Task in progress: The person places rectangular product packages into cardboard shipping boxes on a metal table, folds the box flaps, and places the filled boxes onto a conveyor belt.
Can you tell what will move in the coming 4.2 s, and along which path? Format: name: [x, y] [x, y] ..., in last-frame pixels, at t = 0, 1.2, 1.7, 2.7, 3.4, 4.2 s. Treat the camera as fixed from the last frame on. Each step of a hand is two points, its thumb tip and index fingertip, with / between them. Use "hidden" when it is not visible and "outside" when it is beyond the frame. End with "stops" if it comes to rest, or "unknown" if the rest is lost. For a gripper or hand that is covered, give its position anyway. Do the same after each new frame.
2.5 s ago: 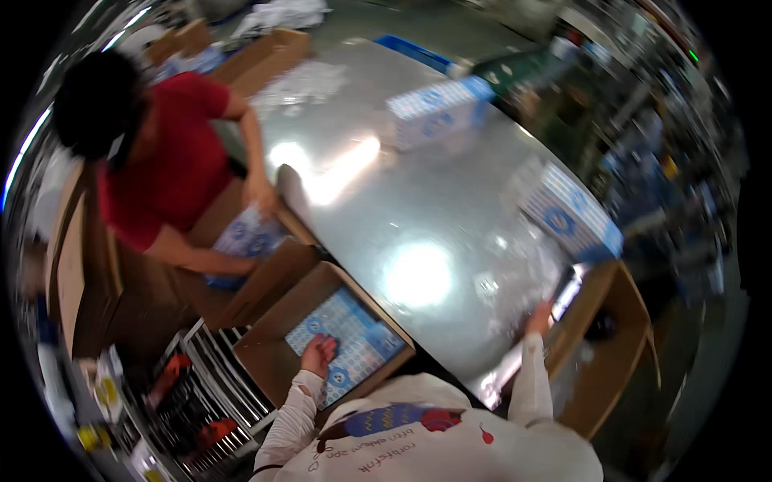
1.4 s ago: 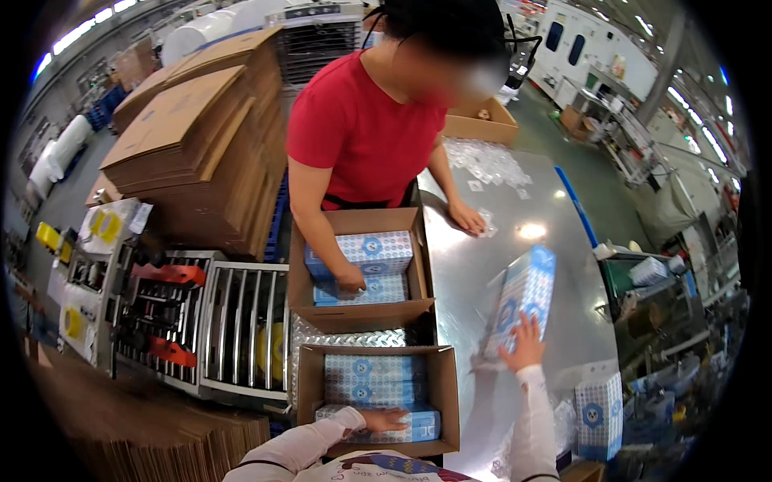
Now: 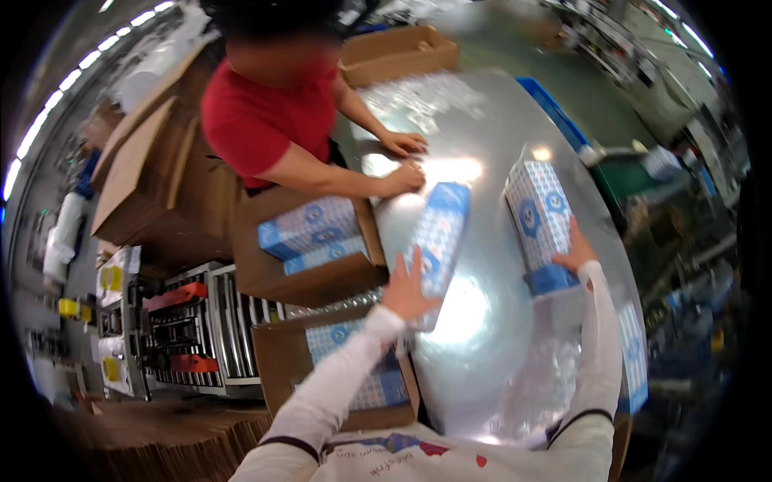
brown cardboard shipping box: [338, 368] [338, 368] [340, 376] [230, 335] [187, 331] [159, 334]
blue and white patterned package: [437, 247] [324, 377] [326, 374] hidden hidden hidden
blue and white patterned package: [539, 223] [321, 342] [321, 343] hidden hidden hidden
left hand: [434, 295]/[413, 248] [329, 394]/[318, 350] [307, 443]/[302, 407] [233, 327]/[217, 314] [173, 332]/[162, 325] unknown
right hand: [552, 253]/[568, 213] [376, 364]/[360, 338] [397, 398]/[381, 364] [268, 351]/[266, 334] [245, 381]/[251, 376] [367, 381]/[371, 374]

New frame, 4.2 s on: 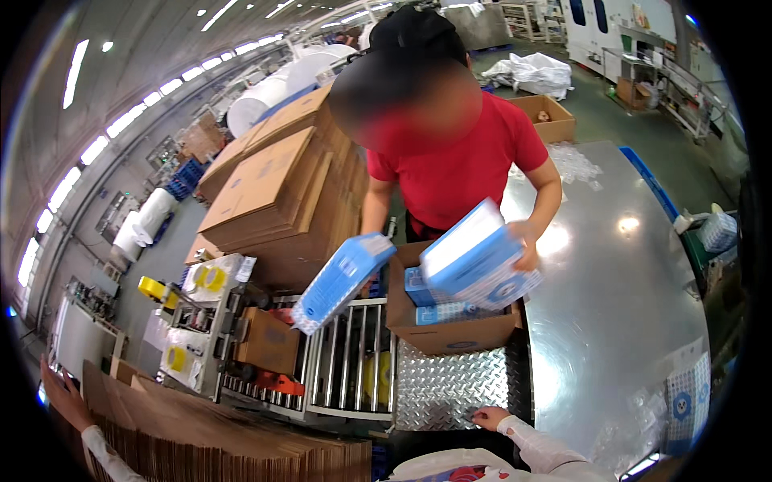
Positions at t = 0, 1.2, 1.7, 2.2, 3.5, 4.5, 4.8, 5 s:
brown cardboard shipping box: [181, 416] [177, 413] [401, 387] [456, 411] [421, 399] [468, 403] stops
blue and white patterned package: [719, 231] [719, 231] [719, 231] [719, 231] [719, 231] [719, 231] [631, 259] [620, 281]
left hand: [62, 372]/[52, 363] [110, 349]/[105, 354] [266, 374]/[263, 367] [374, 407]/[383, 383] [347, 387]/[345, 371] [435, 372]/[422, 349] [529, 346]/[523, 347] [563, 297]/[586, 268]
right hand: [472, 422]/[474, 417] [408, 401]/[409, 390] [483, 394]/[486, 383] [466, 444]/[472, 440] [477, 401]/[488, 388] [598, 331]/[609, 311] [635, 283]/[644, 248] [608, 295]/[611, 259]

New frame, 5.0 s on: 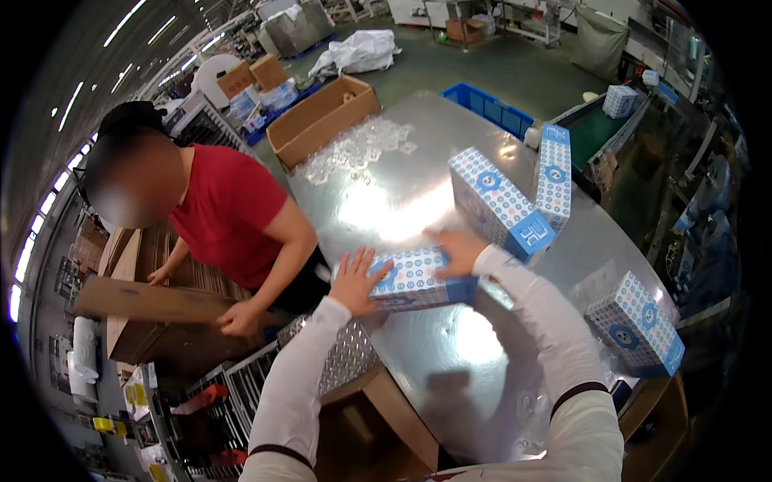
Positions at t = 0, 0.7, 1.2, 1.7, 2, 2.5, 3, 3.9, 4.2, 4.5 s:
blue and white patterned package: [413, 278] [303, 368] hidden hidden hidden hidden hidden hidden hidden hidden
blue and white patterned package: [498, 202] [481, 326] [279, 434] [349, 422] [362, 431] [362, 431] [362, 431] hidden hidden hidden
blue and white patterned package: [554, 175] [554, 175] [554, 175] [554, 175] [517, 197] [410, 207] [374, 257] [350, 429] [346, 461] [361, 461]
blue and white patterned package: [620, 101] [620, 101] [620, 101] [620, 101] [620, 101] [620, 101] [468, 206] [224, 472] [315, 418] [350, 410]
left hand: [380, 301]/[390, 263] [303, 418]/[260, 345] [387, 450]/[398, 426] [391, 445]/[396, 435] [343, 421]/[356, 420] [421, 223]/[399, 200] [360, 271]/[343, 250] [388, 452]/[390, 421] [372, 433]/[368, 418] [365, 432]/[348, 407]
right hand: [439, 277]/[430, 233] [523, 354]/[511, 323] [330, 447]/[308, 419] [317, 430]/[310, 415] [544, 182]/[557, 171] [478, 214]/[480, 226] [464, 211]/[475, 176] outside/[291, 449] [355, 413]/[360, 403] [376, 409]/[378, 400]

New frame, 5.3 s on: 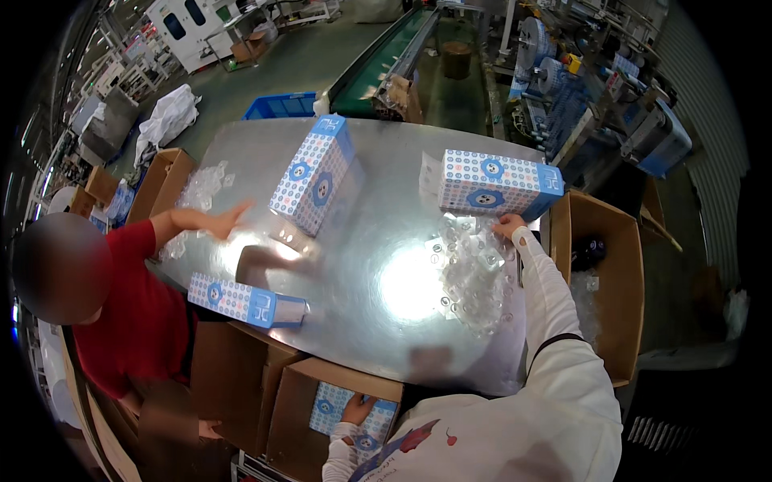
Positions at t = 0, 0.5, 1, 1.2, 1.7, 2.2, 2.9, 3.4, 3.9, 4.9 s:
blue and white patterned package: [372, 434] [372, 434] [372, 434] [372, 434] [372, 434] [372, 434] [372, 434] [372, 434] [381, 422] [385, 422]
blue and white patterned package: hidden hidden hidden hidden [386, 63] [386, 63] [386, 63] [386, 63] [386, 63] [273, 210]
small clear plastic hooks: hidden [534, 224] [368, 406] [363, 407] [331, 436] [339, 419] hidden hidden hidden hidden
left hand: [376, 394]/[368, 386] [345, 433]/[335, 424] [343, 406]/[359, 395] [340, 404]/[355, 398] [313, 437]/[319, 429] [321, 422]/[319, 409] [372, 426]/[357, 419] [367, 421]/[358, 412] [379, 427]/[363, 417] [394, 405]/[378, 394]
right hand: [492, 227]/[499, 221] [532, 212]/[537, 207] [376, 393]/[366, 380] [431, 255]/[429, 242] [485, 207]/[485, 201] [345, 399]/[332, 384] [440, 254]/[452, 225] [534, 262]/[541, 250] [562, 297]/[569, 282] [278, 236]/[276, 211]

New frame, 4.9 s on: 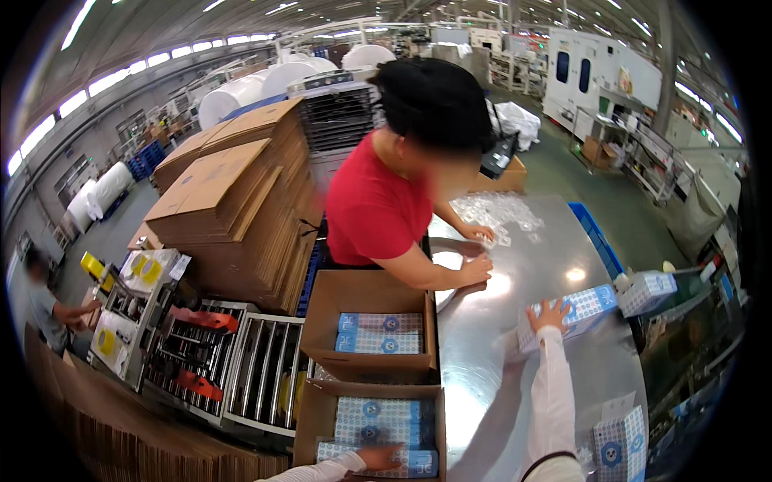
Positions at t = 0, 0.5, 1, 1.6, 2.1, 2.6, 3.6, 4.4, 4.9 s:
brown cardboard shipping box: [372, 434] [372, 434] [372, 434] [372, 434] [372, 434] [372, 434] [366, 433] [359, 429] [220, 346]
blue and white patterned package: [573, 313] [489, 396] [512, 346] [525, 351] [393, 439] [354, 447] [371, 436] hidden hidden
blue and white patterned package: [648, 292] [648, 292] [597, 311] [576, 350] [586, 412] [358, 409] [374, 408] hidden hidden
left hand: [400, 464]/[401, 446] [399, 434]/[407, 425] [490, 417]/[506, 392] [480, 374]/[477, 337] [384, 441]/[384, 361] [382, 451]/[398, 431] [307, 481]/[300, 436] [336, 433]/[320, 410] [239, 348]/[221, 336]
right hand: [528, 314]/[545, 301] [493, 455]/[510, 422] [574, 334]/[589, 307] [574, 371]/[586, 347] [562, 479]/[571, 443] [410, 433]/[388, 410] [467, 451]/[474, 411] [395, 453]/[398, 430] [250, 364]/[252, 351]

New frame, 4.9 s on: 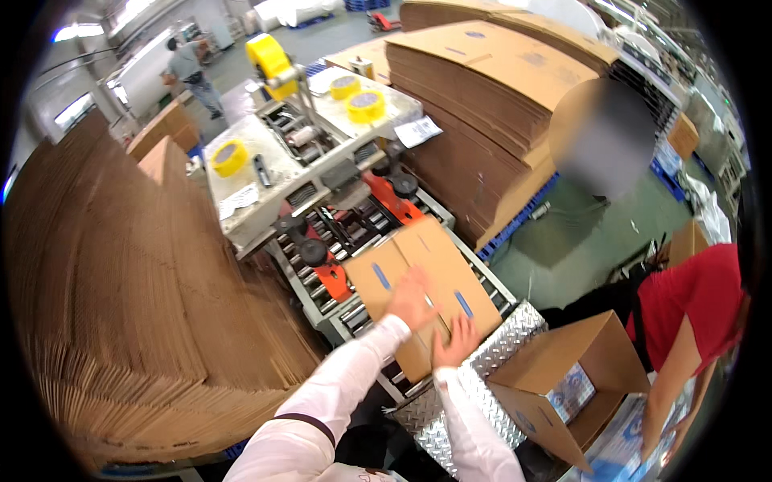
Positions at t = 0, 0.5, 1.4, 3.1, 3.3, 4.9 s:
brown cardboard shipping box: [422, 295] [379, 254] [357, 239] hidden hidden hidden
left hand: [437, 302]/[422, 269] [366, 234]/[357, 212] [351, 420]/[341, 408] unknown
right hand: [438, 333]/[454, 319] [385, 475]/[386, 460] outside [453, 480]/[454, 478] [461, 477]/[470, 464] outside

